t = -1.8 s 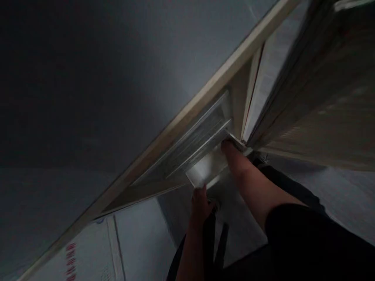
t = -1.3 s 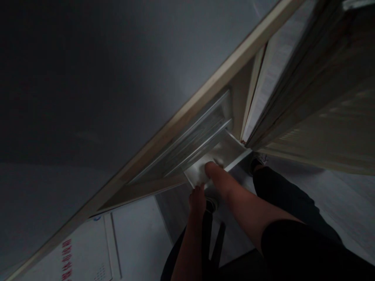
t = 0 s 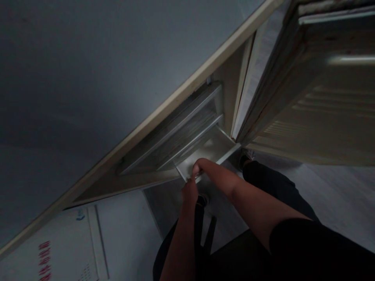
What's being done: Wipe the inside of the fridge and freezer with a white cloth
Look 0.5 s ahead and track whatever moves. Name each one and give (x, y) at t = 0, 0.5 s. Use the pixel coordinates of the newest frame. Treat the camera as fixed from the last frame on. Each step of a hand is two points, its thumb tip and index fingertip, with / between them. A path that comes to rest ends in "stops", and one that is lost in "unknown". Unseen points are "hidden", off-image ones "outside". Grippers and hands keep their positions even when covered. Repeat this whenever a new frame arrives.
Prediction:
left hand: (193, 183)/(194, 176) (201, 187)/(197, 180)

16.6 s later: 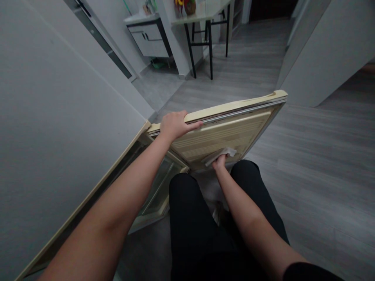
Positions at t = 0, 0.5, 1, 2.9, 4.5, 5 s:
white cloth: (223, 155) (226, 155) (231, 149) (212, 156) hidden hidden
freezer door with cream lining: (220, 134) (221, 136) (216, 131) (217, 121) (224, 121) (218, 119)
left hand: (201, 123)/(187, 121) (201, 124)/(187, 123) (200, 120)/(186, 119) (197, 117)/(184, 118) (195, 120)/(183, 120) (197, 117)/(183, 119)
right hand: (225, 151)/(219, 146) (235, 141)/(226, 135) (233, 140)/(227, 134) (210, 150)/(202, 148) unknown

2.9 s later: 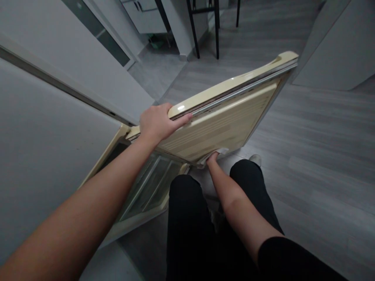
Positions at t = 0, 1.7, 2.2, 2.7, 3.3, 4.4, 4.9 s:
white cloth: (213, 155) hidden hidden hidden (283, 108) (283, 108) (284, 183)
freezer door with cream lining: (217, 121) (226, 122) (218, 118) (209, 136) (210, 149) (222, 140) (220, 179)
plastic pack of wipes: (218, 228) (218, 228) (218, 228) (218, 228) (218, 228) (229, 247) outside
left hand: (189, 117)/(176, 118) (187, 121)/(173, 120) (189, 118)/(174, 118) (193, 118)/(176, 116) (195, 173)/(192, 160) (245, 263)/(233, 236) outside/(240, 263)

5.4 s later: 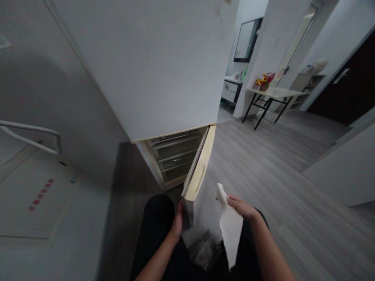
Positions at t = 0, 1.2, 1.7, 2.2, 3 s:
white cloth: (230, 224) (188, 217) (183, 208) (194, 191) (191, 191)
freezer door with cream lining: (198, 176) (181, 162) (176, 156) (179, 157) (180, 158)
left hand: (181, 203)/(189, 198) (159, 184)/(152, 180) (157, 171)/(146, 172) (159, 162)/(150, 160) (190, 197)/(187, 188)
right hand: (222, 199)/(218, 202) (192, 219)/(191, 222) (187, 206)/(188, 210) (193, 192)/(194, 199) (190, 196)/(188, 197)

